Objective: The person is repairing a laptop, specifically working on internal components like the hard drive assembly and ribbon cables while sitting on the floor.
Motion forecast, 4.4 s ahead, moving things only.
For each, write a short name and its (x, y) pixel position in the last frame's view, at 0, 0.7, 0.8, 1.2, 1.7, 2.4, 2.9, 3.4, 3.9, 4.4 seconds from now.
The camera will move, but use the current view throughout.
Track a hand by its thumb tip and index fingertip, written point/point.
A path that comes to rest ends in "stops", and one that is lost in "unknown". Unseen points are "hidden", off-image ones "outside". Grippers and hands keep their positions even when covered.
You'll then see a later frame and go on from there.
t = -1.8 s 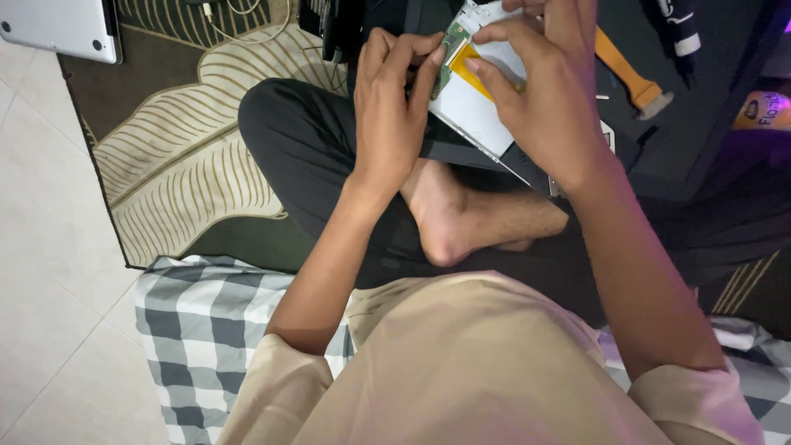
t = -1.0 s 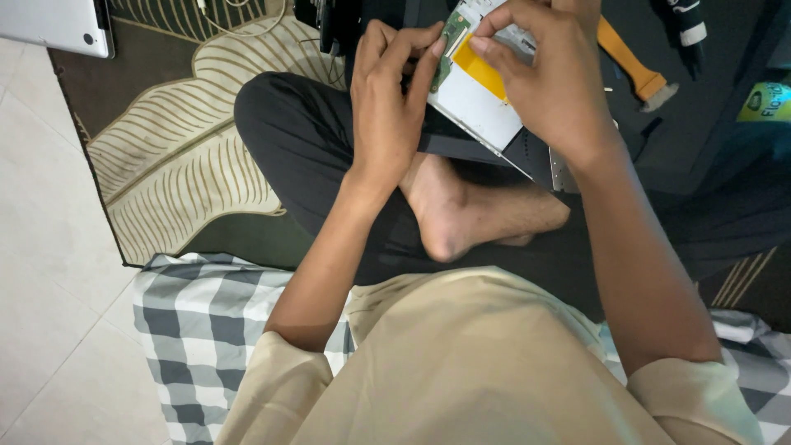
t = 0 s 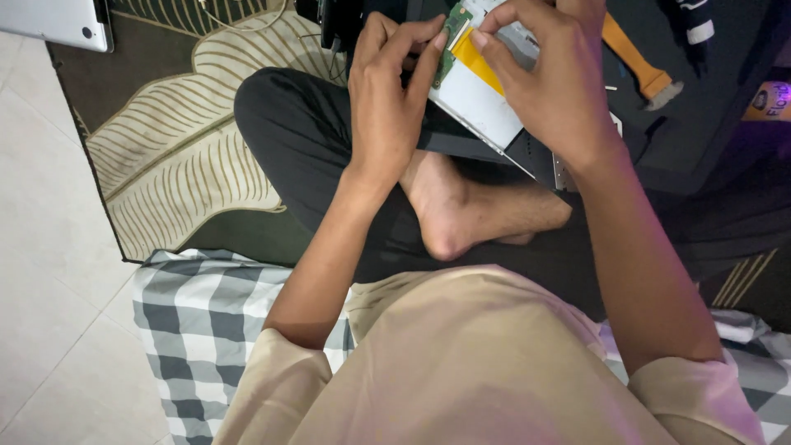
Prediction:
right hand: (478, 39)/(487, 33) (479, 35)/(492, 39) (479, 35)/(492, 39) (476, 33)/(490, 39) (477, 37)/(489, 37) (482, 33)/(493, 35) (475, 35)/(486, 38) (477, 38)/(484, 35) (474, 36)/(484, 36) (465, 49)/(483, 41)

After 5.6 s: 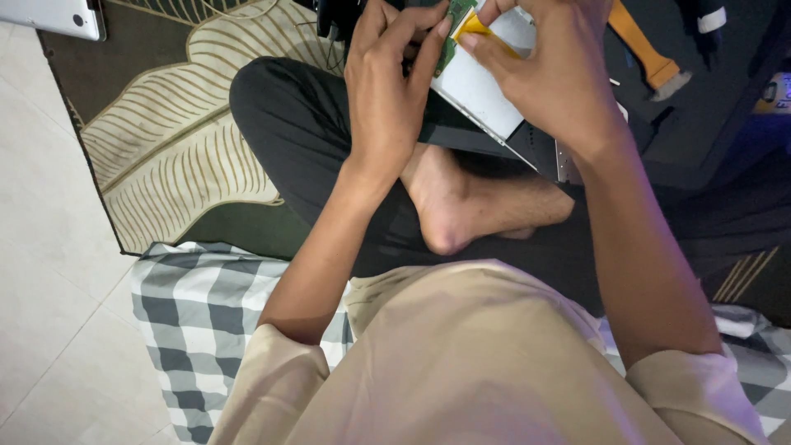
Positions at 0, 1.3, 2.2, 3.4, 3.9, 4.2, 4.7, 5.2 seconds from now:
yellow ribbon cable: (480, 33) (493, 61) stops
right hand: (470, 42)/(487, 26) (490, 31)/(497, 20) (492, 24)/(501, 19) (485, 32)/(497, 21) (490, 31)/(499, 21) (487, 30)/(497, 22) (483, 39)/(500, 5) (481, 39)/(502, 9)

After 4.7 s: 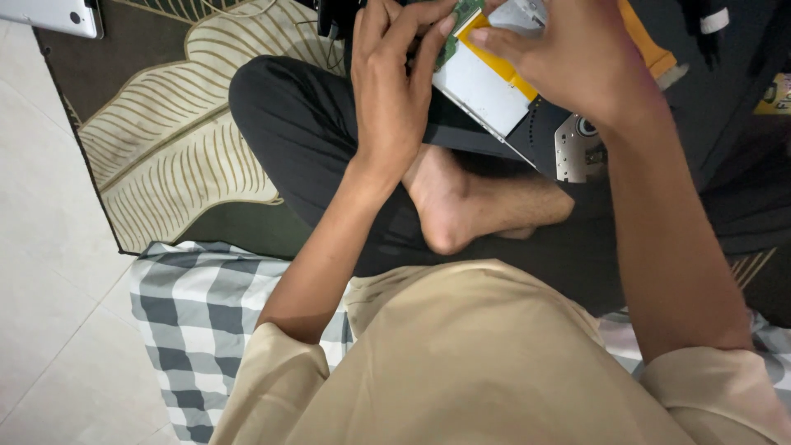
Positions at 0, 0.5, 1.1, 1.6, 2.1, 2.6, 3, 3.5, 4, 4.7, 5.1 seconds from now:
small green circuit board: (460, 19) (461, 16) (463, 17) (466, 17) (467, 14) (468, 11) (467, 9) (460, 11) (456, 13) outside outside
yellow ribbon cable: (497, 61) (497, 59) (497, 60) (500, 63) (501, 61) (503, 61) (501, 59) (501, 57) (501, 55) (506, 24) (506, 24)
left hand: (447, 23)/(452, 7) (448, 20)/(450, 8) (451, 24)/(453, 7) (450, 26)/(456, 5) (452, 22)/(455, 0) (462, 29)/(448, 14) (461, 29)/(453, 8) (455, 24)/(444, 8) (446, 13)/outside (458, 31)/(454, 15) (432, 13)/outside
right hand: (484, 34)/outside (482, 34)/(503, 3) (487, 33)/(502, 7) (488, 31)/(505, 9) (486, 28)/(507, 10) (483, 27)/(502, 11) (479, 21)/(499, 11) (491, 23)/outside (491, 25)/outside (471, 13)/outside outside

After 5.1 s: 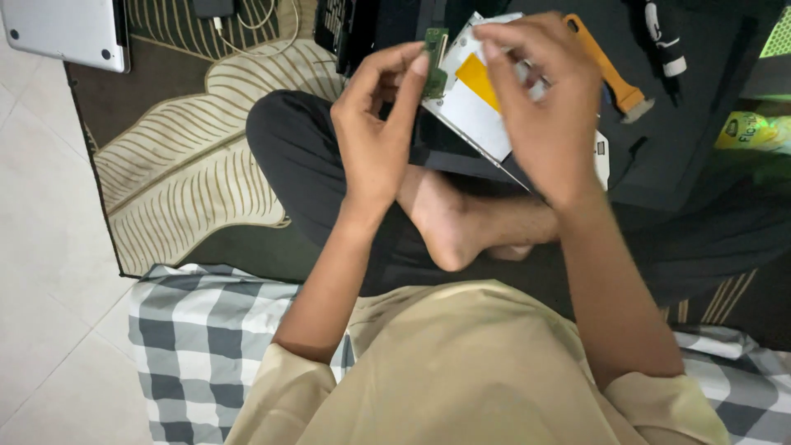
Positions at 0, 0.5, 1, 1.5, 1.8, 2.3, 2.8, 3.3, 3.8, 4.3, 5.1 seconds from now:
left hand: (425, 71)/(424, 51) (437, 61)/(440, 44) (435, 54)/(437, 39) (436, 54)/(438, 38) (435, 52)/(437, 36) (428, 34)/(415, 38) (434, 48)/(434, 34) stops
right hand: (486, 54)/(475, 35) (473, 73)/(473, 56) (476, 59)/(482, 49) (475, 53)/(480, 50) stops

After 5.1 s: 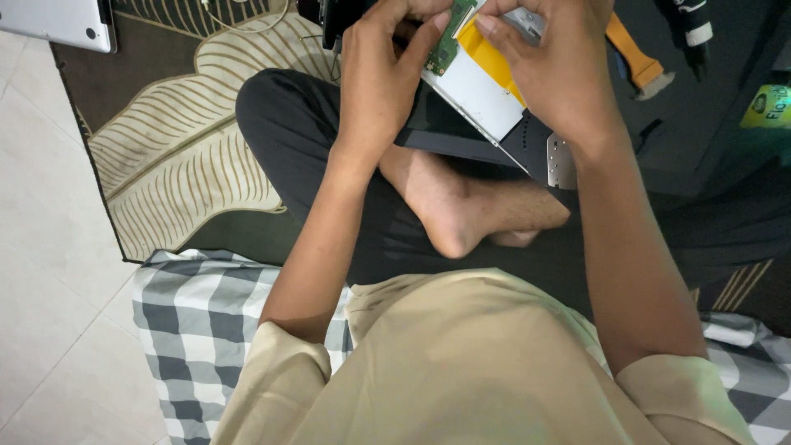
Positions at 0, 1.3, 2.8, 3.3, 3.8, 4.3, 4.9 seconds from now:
small green circuit board: (452, 33) (451, 32) (438, 26) (430, 15) (425, 52) outside outside
silver and black optical drive assembly: (514, 103) (514, 103) (514, 103) (514, 101) (526, 80) (509, 97) (505, 113)
yellow ribbon cable: (489, 59) (488, 57) (481, 48) (488, 57) (486, 36) (497, 50) (491, 56)
left hand: (443, 21)/(443, 3) (440, 20)/(442, 5) outside/(410, 4) (414, 15)/outside (421, 77)/(414, 61) (428, 23)/outside (451, 8)/outside
right hand: (484, 23)/(492, 21) (483, 29)/(492, 23) (484, 24)/(493, 13) (500, 26)/outside (498, 57)/outside (480, 63)/(527, 9) (481, 49)/(504, 16)

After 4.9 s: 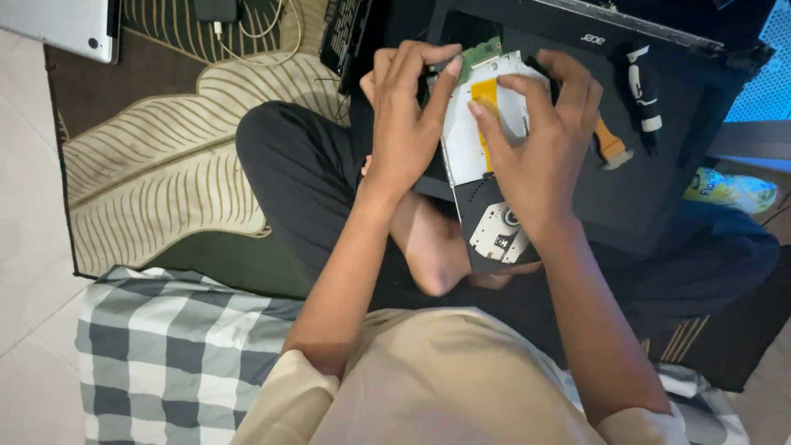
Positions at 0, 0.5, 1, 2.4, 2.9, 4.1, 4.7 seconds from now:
small green circuit board: (476, 57) (471, 70) (473, 73) (482, 67) (489, 75) (486, 82) (486, 82)
yellow ribbon cable: (487, 114) (486, 128) (490, 138) (493, 139) (492, 134) stops
left hand: (458, 71)/(461, 51) (451, 76)/(463, 55) (459, 79)/(462, 60) (465, 79)/(467, 55) (470, 88)/(481, 62) (465, 92)/(465, 76) (466, 95)/(466, 79)
right hand: (479, 106)/(501, 83) (489, 95)/(492, 91) (504, 114)/(501, 106) (499, 118)/(504, 101) (497, 108)/(500, 93) (502, 102)/(500, 97) (502, 102)/(500, 100)

